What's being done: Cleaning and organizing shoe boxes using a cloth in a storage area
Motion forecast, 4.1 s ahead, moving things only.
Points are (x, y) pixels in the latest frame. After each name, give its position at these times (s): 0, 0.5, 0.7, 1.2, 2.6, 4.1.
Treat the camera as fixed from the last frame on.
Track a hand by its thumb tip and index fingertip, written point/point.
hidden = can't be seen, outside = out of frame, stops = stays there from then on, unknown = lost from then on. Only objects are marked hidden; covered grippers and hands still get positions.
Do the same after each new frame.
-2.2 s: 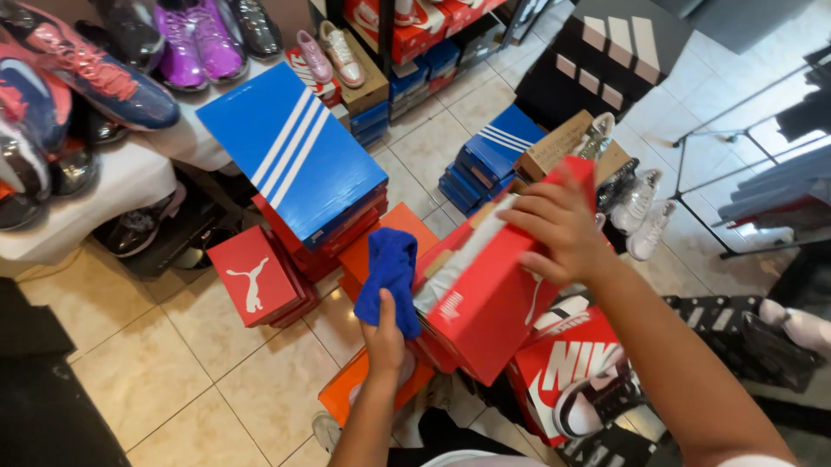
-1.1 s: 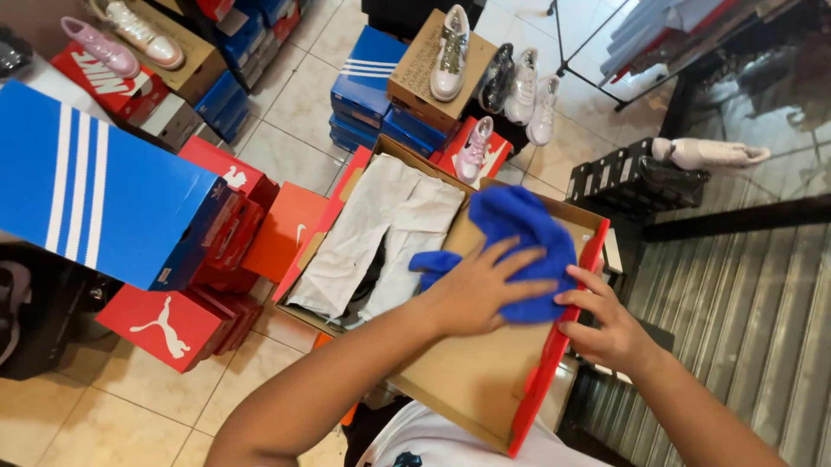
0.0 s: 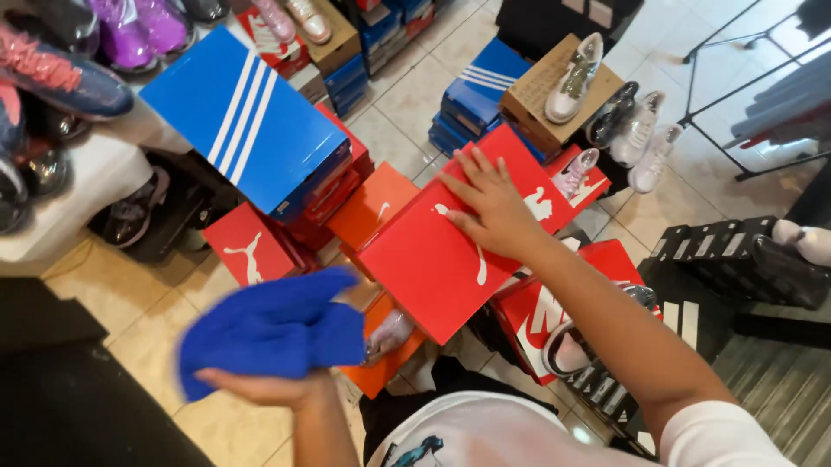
blue cloth: (266, 333) (353, 290) (347, 283) (248, 359) outside outside
red Puma shoe box: (461, 233) (438, 243) (442, 236) (407, 320) outside outside
left hand: (222, 363)/(224, 320) (384, 273)/(351, 265) (378, 263)/(352, 261) (288, 365)/(264, 343) outside outside
right hand: (447, 214)/(438, 176) (456, 194)/(451, 157) (476, 192)/(485, 161) (497, 268)/(479, 251) outside outside

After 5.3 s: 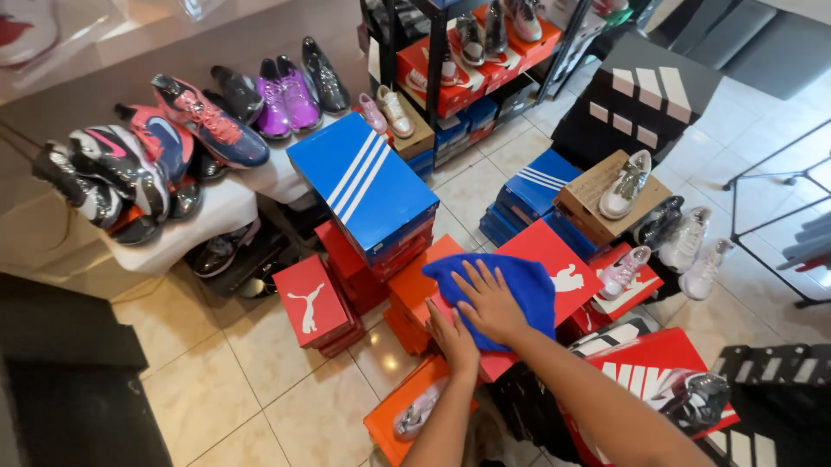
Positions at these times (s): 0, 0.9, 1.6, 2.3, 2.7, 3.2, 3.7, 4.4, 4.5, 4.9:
blue cloth: (506, 296) (563, 246) (524, 356) (477, 446) (451, 346) (438, 314) (433, 351) (569, 361) (618, 355) (654, 375)
red Puma shoe box: (513, 292) (513, 292) (513, 292) (513, 292) (513, 292) (513, 292) (488, 277) (561, 335) (573, 346) (579, 363)
left hand: (454, 311)/(426, 299) (447, 321)/(419, 308) (453, 318)/(419, 309) (470, 358)/(443, 322) (442, 356)/(423, 338) (446, 321)/(429, 310) (410, 341)/(406, 334) (583, 398)/(599, 364) (621, 415)/(643, 381) (652, 432)/(675, 411)
right hand: (461, 306)/(452, 276) (525, 232)/(530, 227) (516, 348)/(537, 342) (507, 412)/(485, 410) (544, 285)/(564, 261) (516, 274)/(531, 245) (467, 263)/(469, 244) (647, 412)/(636, 393) (653, 431)/(647, 418) (654, 451)/(652, 448)

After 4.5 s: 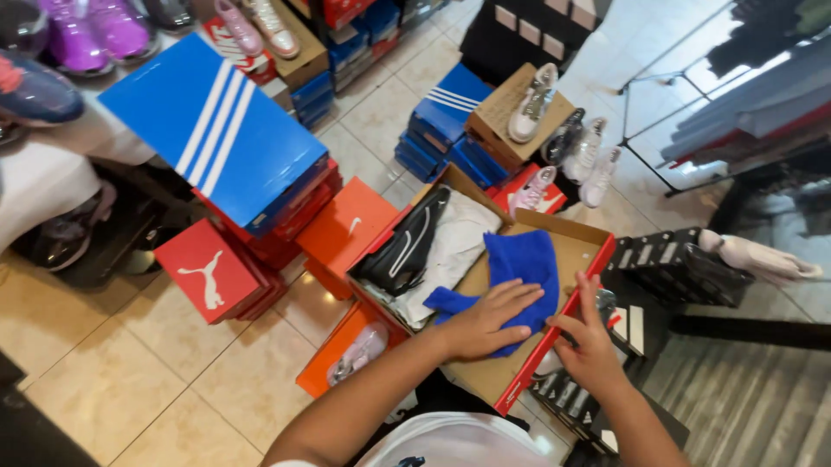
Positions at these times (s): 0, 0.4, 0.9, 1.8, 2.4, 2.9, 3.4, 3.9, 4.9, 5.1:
blue cloth: (517, 275) (547, 283) (546, 256) (321, 287) (350, 344) (334, 344) outside outside outside outside
red Puma shoe box: (478, 279) (484, 293) (485, 283) (428, 250) (432, 291) (446, 296) (372, 423) outside outside outside
left hand: (526, 330)/(540, 293) (551, 334)/(566, 310) (546, 285)/(557, 268) (325, 293)/(295, 291) (368, 313)/(339, 305) (360, 328)/(322, 309) outside outside outside outside
right hand: (552, 333)/(547, 324) (554, 349)/(552, 347) (549, 350)/(551, 343) (454, 210)/(463, 188) (461, 225)/(457, 243) (490, 256)/(481, 235) (434, 354)/(411, 342) outside outside outside

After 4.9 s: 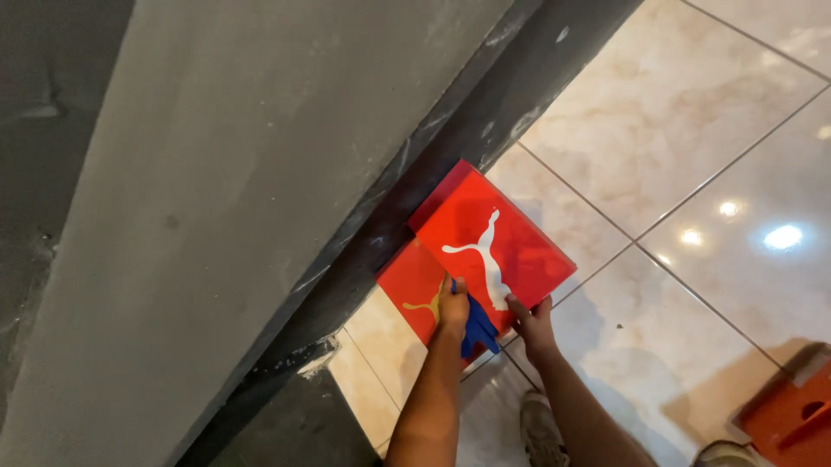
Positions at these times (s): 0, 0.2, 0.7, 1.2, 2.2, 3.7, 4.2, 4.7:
blue cloth: (475, 327) (471, 325) (469, 324) (453, 327) hidden hidden hidden hidden
red Puma shoe box: (496, 249) (494, 248) (493, 241) outside stops
left hand: (462, 273)/(453, 267) (461, 269)/(451, 264) (448, 269)/(439, 264) (443, 301)/(416, 297) unknown
right hand: (506, 293)/(535, 288) (503, 290)/(535, 288) (500, 288)/(530, 284) (514, 327)/(530, 314) unknown

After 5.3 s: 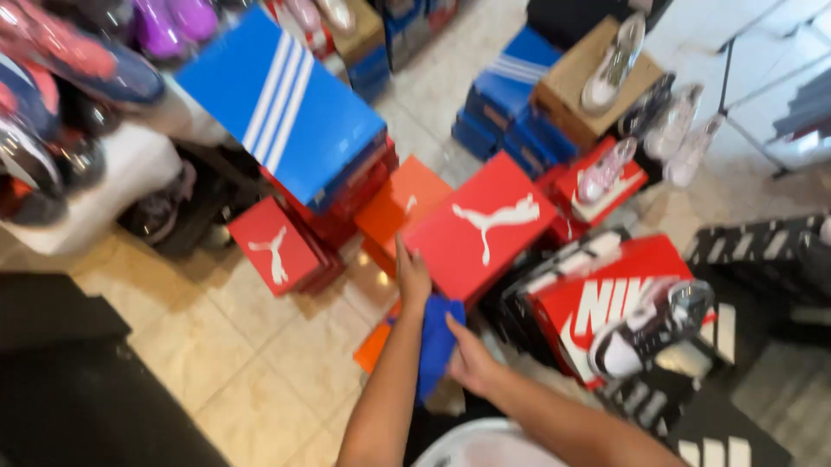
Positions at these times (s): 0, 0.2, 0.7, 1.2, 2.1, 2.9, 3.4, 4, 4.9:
blue cloth: (439, 340) (440, 335) (407, 289) (418, 300) (385, 266) (472, 285) (536, 240) (541, 270) (382, 262)
red Puma shoe box: (480, 227) (480, 227) (480, 227) (480, 227) (450, 219) (496, 236) (513, 237) (516, 239) (454, 209)
left hand: (414, 250)/(398, 234) (417, 303)/(413, 278) (381, 272)/(375, 265) (398, 280)/(391, 271) (366, 236)/(365, 230) (496, 280)/(505, 266) (582, 239)/(582, 230) (582, 257)/(582, 251) (369, 255)/(338, 253)
right hand: (442, 308)/(430, 316) (436, 312)/(427, 327) (424, 226)/(432, 189) (428, 229)/(436, 194) (433, 217)/(415, 190) (539, 277)/(547, 262) (553, 289)/(586, 271) (547, 299)/(579, 273) (429, 217)/(446, 178)

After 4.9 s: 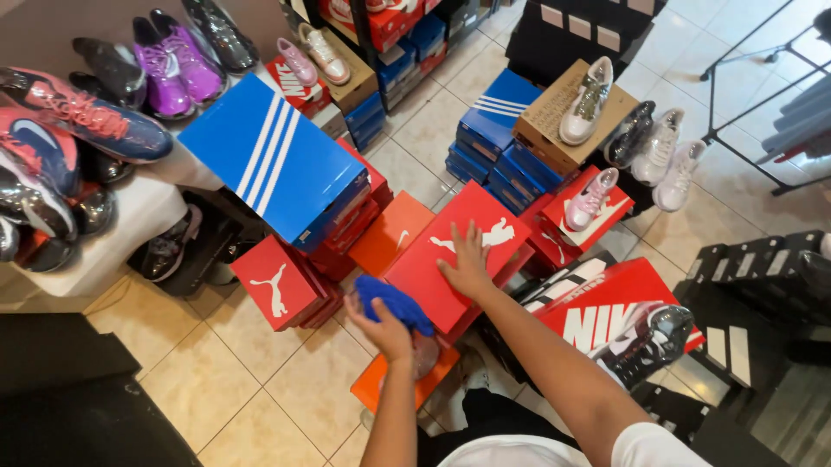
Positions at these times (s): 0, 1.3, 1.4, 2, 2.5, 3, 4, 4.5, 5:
blue cloth: (392, 305) (377, 368) (368, 399) outside outside outside outside outside outside
red Puma shoe box: (457, 256) (476, 333) (475, 345) outside outside outside outside outside outside
left hand: (379, 298)/(349, 296) (361, 336)/(359, 324) (344, 364)/(352, 350) outside outside outside outside outside outside
right hand: (438, 258)/(454, 220) (526, 295)/(511, 267) (536, 303)/(521, 276) (484, 457)/(456, 421) outside outside outside outside unknown

